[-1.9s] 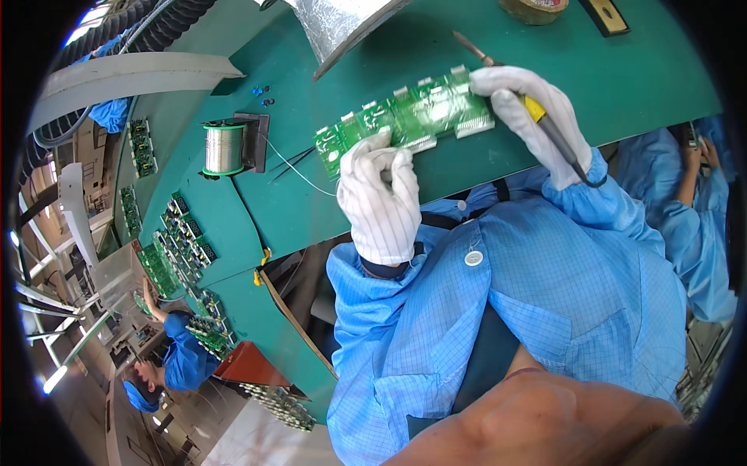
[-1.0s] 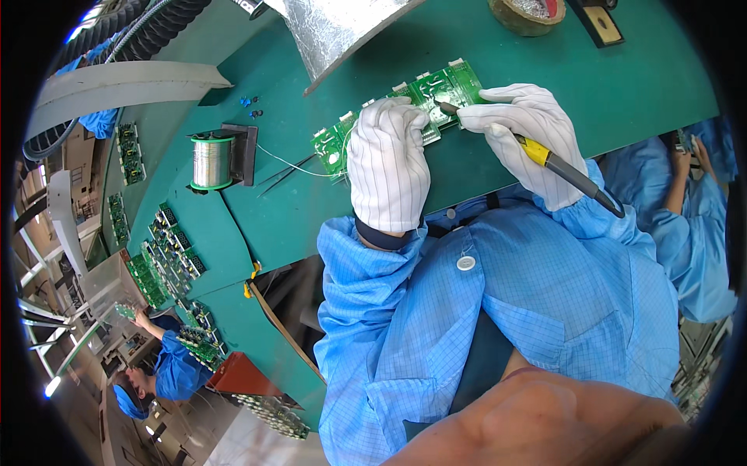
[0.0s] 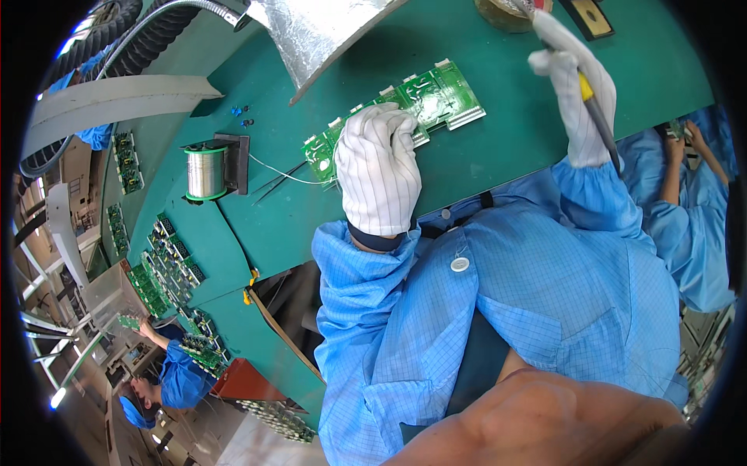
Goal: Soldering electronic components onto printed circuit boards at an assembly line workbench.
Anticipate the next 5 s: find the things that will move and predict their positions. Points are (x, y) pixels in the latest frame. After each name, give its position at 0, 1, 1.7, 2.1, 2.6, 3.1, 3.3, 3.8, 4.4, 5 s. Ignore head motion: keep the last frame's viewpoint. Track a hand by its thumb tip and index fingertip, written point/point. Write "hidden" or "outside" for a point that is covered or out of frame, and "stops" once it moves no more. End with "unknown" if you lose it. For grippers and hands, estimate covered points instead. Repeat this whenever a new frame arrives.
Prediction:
soldering iron with yellow and grey handle: (584, 86) (542, 116) (565, 105) (508, 128) (541, 131) (528, 122) (539, 140) (518, 118) (558, 136) (562, 135)
green three-section circuit board: (394, 120) (393, 123) (390, 122) (391, 121) (402, 134) (398, 126) (411, 129) (420, 129) (439, 139) (435, 154)
strand of solder wire: (298, 179) (296, 206) (271, 195) (266, 188) (263, 182) (263, 191) (266, 191) (296, 214) (276, 195) (277, 211)
left hand: (402, 124)/(401, 118) (384, 182)/(377, 177) (337, 182)/(333, 178) (323, 176)/(314, 174) (310, 180)/(309, 172) (318, 178)/(312, 172) (326, 155)/(319, 149) (407, 194)/(404, 192) (354, 173)/(356, 170) (376, 210)/(371, 205)
right hand: (556, 54)/(534, 24) (515, 97)/(487, 83) (537, 88)/(516, 65) (477, 125)/(470, 95) (490, 135)/(498, 88) (495, 119)/(493, 89) (502, 130)/(498, 109) (479, 124)/(477, 92) (528, 125)/(524, 101) (530, 119)/(528, 96)

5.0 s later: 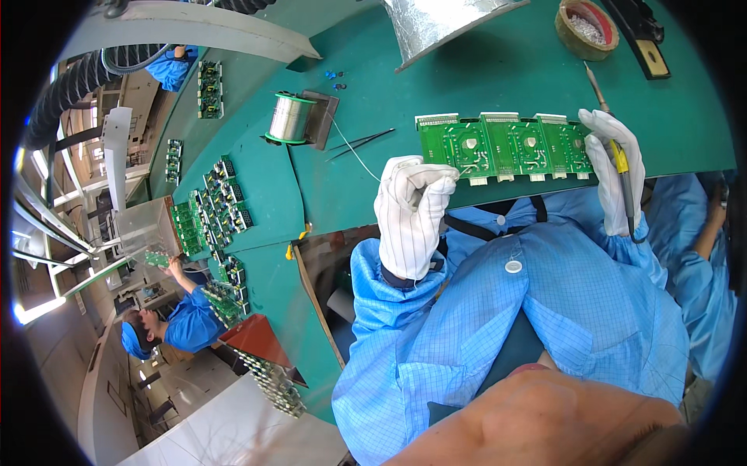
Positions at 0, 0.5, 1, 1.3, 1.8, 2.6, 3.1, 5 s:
soldering iron with yellow and grey handle: (617, 156) (633, 161) (631, 162) (631, 163) (626, 156) (615, 159) outside (576, 158)
green three-section circuit board: (509, 147) (512, 145) (509, 142) (507, 141) (504, 130) (544, 128) outside hidden
strand of solder wire: (360, 161) (360, 155) (356, 155) (357, 155) (356, 154) (367, 172) (394, 170) hidden
left hand: (451, 182)/(446, 177) (435, 173)/(430, 170) (423, 165)/(422, 168) (423, 166)/(423, 167) (429, 166)/(427, 162) (436, 145)/(436, 136) (507, 152)/(502, 146) (210, 95)/(216, 109)
right hand: (592, 137)/(592, 116) (604, 139)/(608, 117) (607, 140)/(609, 120) (606, 139)/(608, 120) (604, 137)/(607, 118) (574, 172)/(587, 124) unknown

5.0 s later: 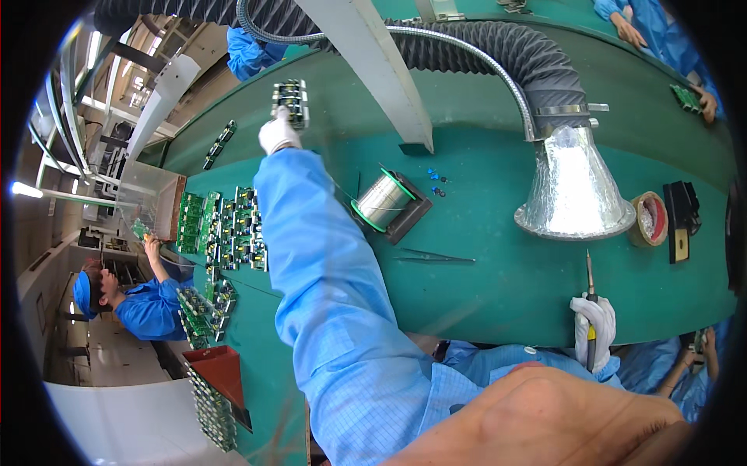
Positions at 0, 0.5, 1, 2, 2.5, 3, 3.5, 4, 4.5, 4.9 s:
soldering iron with yellow and grey handle: (592, 320) (585, 324) (602, 353) (635, 318) (636, 323) (634, 325) (634, 324) (624, 321) (649, 312) (593, 336)
green three-section circuit board: (291, 105) (329, 239) (563, 289) (572, 299) (588, 305) (587, 310) (586, 310) (573, 302) (585, 307) (585, 307)
strand of solder wire: hidden hidden (460, 314) (431, 303) (443, 315) (448, 312) (445, 312) (438, 288) (472, 290) (481, 308)
left hand: (290, 106)/(285, 122) (293, 310)/(292, 284) (548, 367)/(551, 315) (524, 305)/(537, 285) (539, 322)/(561, 304) (536, 320)/(552, 299) (537, 318)/(547, 298) (526, 276)/(512, 235) (560, 284)/(559, 271) (569, 361)/(567, 348)
right hand: (577, 313)/(577, 301) (571, 308)/(572, 299) (571, 350)/(589, 327) (608, 312)/(631, 289) (619, 312)/(634, 294) (612, 314)/(632, 295) (611, 314)/(630, 295) (601, 311)/(619, 292) (633, 295)/(644, 275) (573, 326)/(580, 313)

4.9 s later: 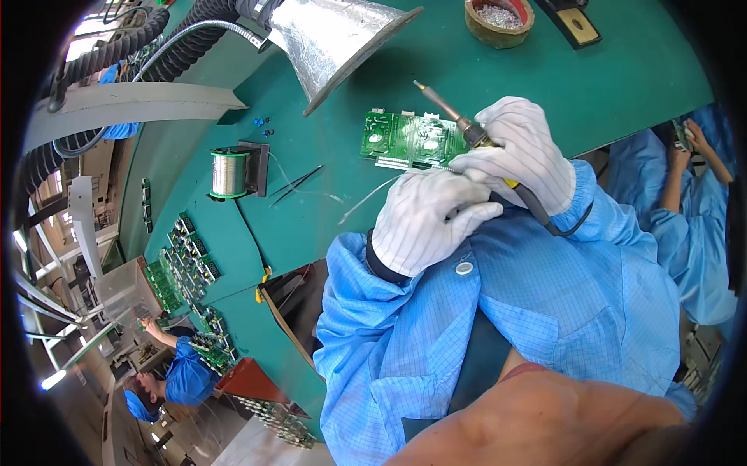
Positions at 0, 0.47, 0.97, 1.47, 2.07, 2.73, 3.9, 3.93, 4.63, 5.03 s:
soldering iron with yellow and grey handle: (502, 170) (532, 132) (523, 120) (515, 106) (520, 112) (527, 107) (531, 146) (533, 143) (524, 172) (550, 157)
green three-section circuit board: (437, 142) (440, 138) (448, 136) (443, 135) (447, 136) (447, 136) (434, 139) (433, 141) (439, 160) (443, 157)
strand of solder wire: (341, 212) (312, 203) (313, 188) (314, 186) (317, 186) (319, 179) (293, 212) (291, 212) (316, 213) (302, 202)
left hand: (491, 213)/(481, 199) (395, 125)/(390, 122) (410, 117)/(398, 121) (413, 115)/(402, 117) (416, 119)/(410, 116) (424, 121)/(418, 115) (354, 145)/(354, 145) (344, 148)/(341, 147) (417, 173)/(423, 152) (419, 166)/(412, 146)
right hand: (470, 171)/(460, 154) (526, 128)/(486, 98) (479, 104)/(465, 106) (471, 101)/(456, 102) (476, 102)/(462, 103) (483, 98)/(468, 100) (487, 155)/(494, 122) (488, 154)/(495, 120) (490, 170)/(479, 157) (510, 198)/(497, 121)

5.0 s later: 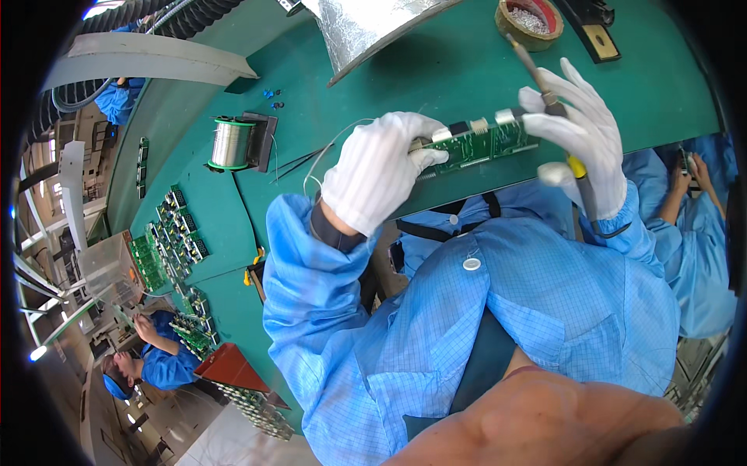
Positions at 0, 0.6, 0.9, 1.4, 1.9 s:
soldering iron with yellow and grey handle: (572, 158) (536, 181) (555, 184) (524, 169) (546, 152)
green three-section circuit board: (469, 144) (474, 134) (497, 109) (436, 130) (440, 136)
strand of solder wire: (310, 178) (335, 213) (371, 185) (330, 211) (328, 185)
left hand: (438, 153)/(431, 133) (451, 166)/(469, 135) (509, 184)/(501, 140) (438, 152)/(449, 136) (429, 151)/(448, 132)
right hand: (531, 193)/(524, 118) (495, 209)/(504, 153) (524, 176)/(529, 154) (497, 159)/(489, 146) (526, 162)/(510, 119)

